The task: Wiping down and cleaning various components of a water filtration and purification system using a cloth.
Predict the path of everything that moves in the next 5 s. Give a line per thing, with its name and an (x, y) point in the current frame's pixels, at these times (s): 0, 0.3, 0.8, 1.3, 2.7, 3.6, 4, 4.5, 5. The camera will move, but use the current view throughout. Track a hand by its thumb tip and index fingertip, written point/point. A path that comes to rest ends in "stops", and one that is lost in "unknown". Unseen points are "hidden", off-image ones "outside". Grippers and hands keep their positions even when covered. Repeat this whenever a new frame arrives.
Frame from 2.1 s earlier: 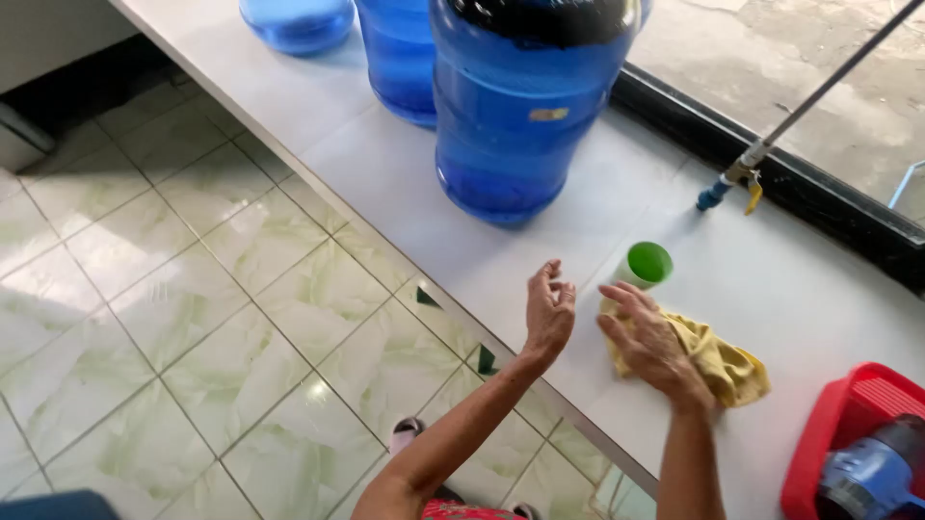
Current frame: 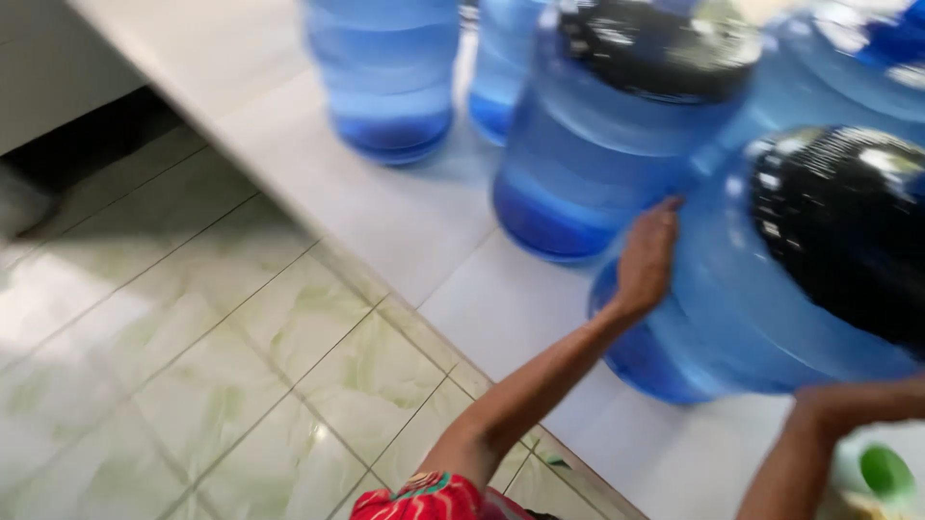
yellow cleaning cloth: (872, 508) (872, 508) (872, 508) (872, 508) outside (910, 476) outside outside outside
blue water jug with black top and sticker: (773, 274) (810, 277) (713, 248) (648, 231) stops
left hand: (666, 218)/(677, 199) (675, 222)/(686, 201) (616, 200)/(623, 179) (637, 418)/(643, 387) (905, 490)/outside (863, 498)/(884, 481) outside outside outside
right hand: outside outside (907, 307)/outside (675, 499)/(681, 474) outside (878, 477)/(886, 463) outside outside outside

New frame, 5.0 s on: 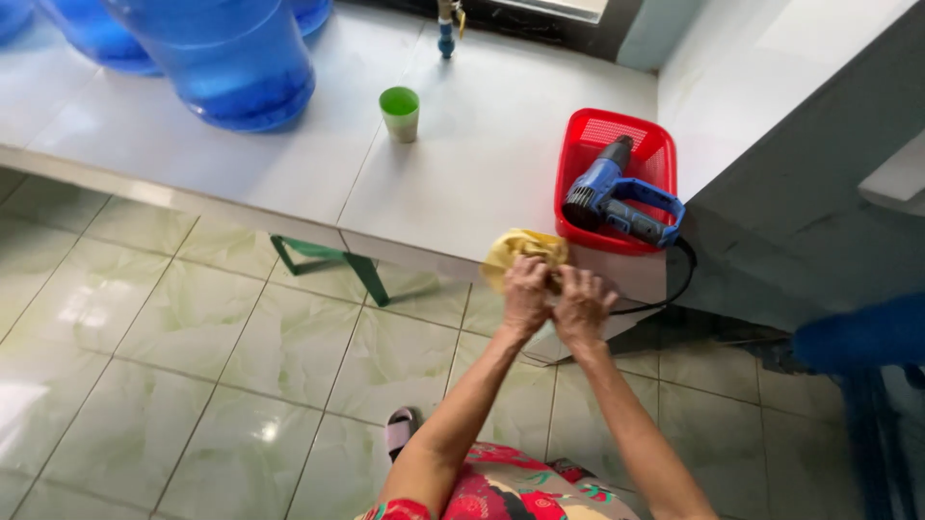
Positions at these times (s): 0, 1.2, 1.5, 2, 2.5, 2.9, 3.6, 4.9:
yellow cleaning cloth: (520, 253) (376, 137) (350, 180) (333, 155) (378, 187) (403, 181) (415, 142) (450, 142)
left hand: (549, 285)/(548, 268) (373, 167)/(382, 153) (355, 218)/(353, 191) (335, 183)/(330, 157) (383, 227)/(380, 198) (405, 221)/(402, 191) (417, 170)/(409, 144) (442, 173)/(439, 150)
right hand: (557, 291)/(563, 268) (408, 176)/(397, 152) (377, 213)/(360, 192) (350, 175)/(338, 157) (402, 221)/(389, 203) (419, 219)/(410, 195) (425, 169)/(419, 149) (448, 176)/(448, 152)

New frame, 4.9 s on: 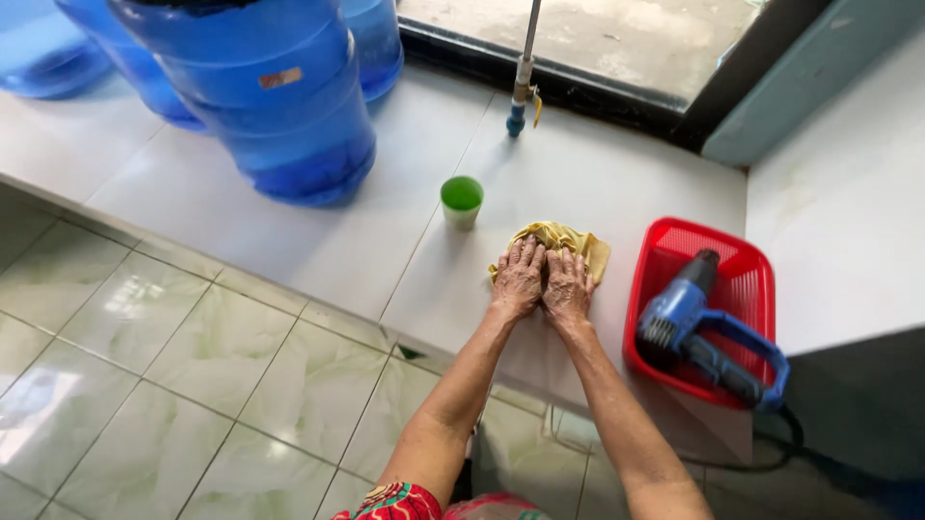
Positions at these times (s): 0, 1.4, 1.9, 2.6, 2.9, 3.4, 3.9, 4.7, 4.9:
yellow cleaning cloth: (558, 247) outside outside outside outside outside outside hidden hidden
left hand: (538, 271)/(540, 244) (742, 510)/(738, 518) outside outside outside outside outside unknown
right hand: (544, 276)/(550, 250) outside outside outside outside outside outside unknown

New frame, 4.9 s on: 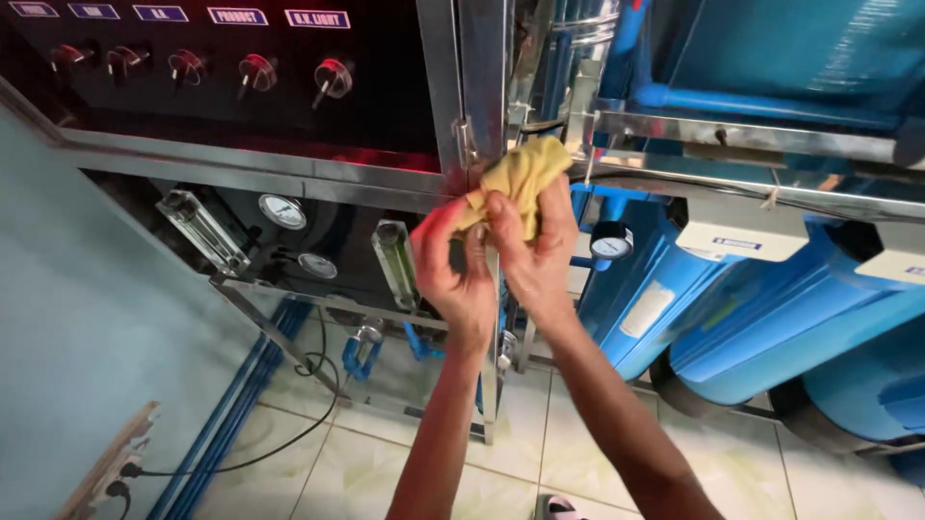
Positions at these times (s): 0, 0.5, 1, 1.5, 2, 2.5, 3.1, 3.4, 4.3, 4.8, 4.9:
yellow cleaning cloth: (513, 183) (503, 306) (512, 224) (541, 79) (516, 192) (490, 66) (487, 324) (477, 253) (495, 353) outside outside
left hand: (477, 232)/(455, 208) (475, 332)/(468, 327) (475, 256)/(467, 258) (494, 167)/(491, 154) (512, 254)/(501, 251) (485, 166)/(482, 165) (478, 363)/(474, 360) (454, 283)/(441, 277) (459, 403)/(460, 385) outside outside
right hand: (496, 199)/(508, 181) (493, 317)/(497, 306) (490, 234)/(505, 220) (514, 107)/(532, 89) (498, 203)/(511, 185) unknown

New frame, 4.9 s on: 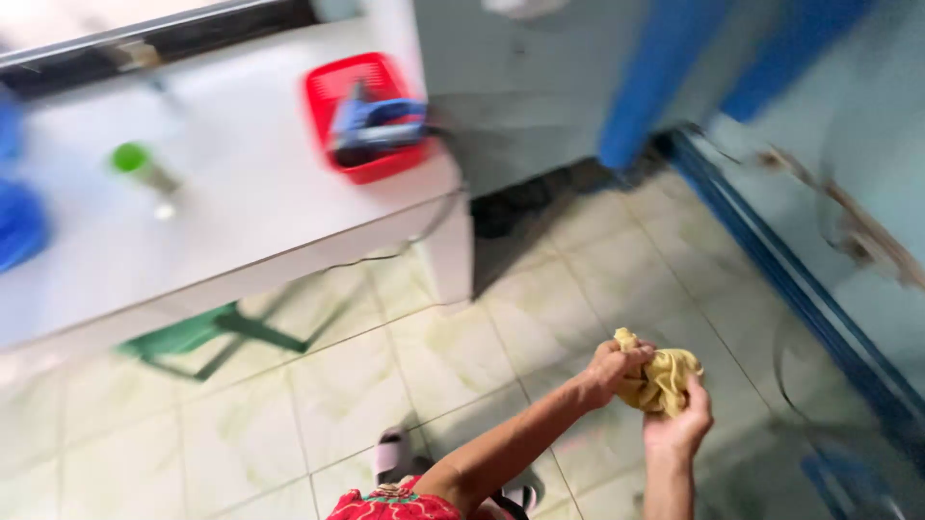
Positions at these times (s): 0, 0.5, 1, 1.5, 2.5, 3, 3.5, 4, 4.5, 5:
yellow cleaning cloth: (658, 376) (444, 332) (467, 318) (589, 409) outside outside outside outside outside outside
left hand: (649, 349)/(654, 348) (411, 295)/(425, 287) (435, 293)/(434, 267) (598, 378)/(620, 405) outside outside outside outside outside outside
right hand: (693, 377)/(684, 359) (485, 334)/(471, 326) (507, 304)/(501, 291) (612, 405)/(647, 391) outside outside outside outside outside outside

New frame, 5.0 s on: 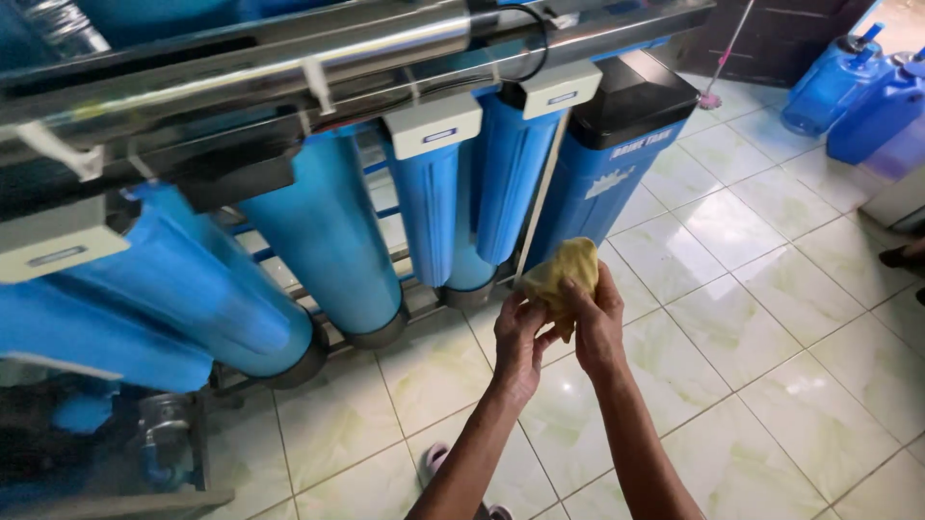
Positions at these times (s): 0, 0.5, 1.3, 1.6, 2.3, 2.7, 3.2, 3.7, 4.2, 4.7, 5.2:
yellow cleaning cloth: (564, 277) (627, 105) (717, 58) (721, 15) outside outside (754, 21) (764, 251) (794, 73) (614, 67) (645, 102)
left hand: (540, 303)/(532, 287) (584, 199)/(586, 187) (690, 131)/(669, 109) (678, 129)/(650, 102) (723, 106)/(704, 89) (717, 92)/(695, 79) (715, 137)/(677, 134) (772, 296)/(750, 288) (787, 102)/(787, 107) (604, 115)/(597, 125) (674, 109)/(667, 100)
right hand: (568, 279)/(569, 257) (617, 142)/(625, 109) (714, 74)/(722, 45) (700, 41)/(729, 7) outside (743, 20)/outside (754, 27)/(756, 5) (759, 190)/(740, 187) (787, 24)/outside (645, 40)/(633, 33) (622, 94)/(613, 87)

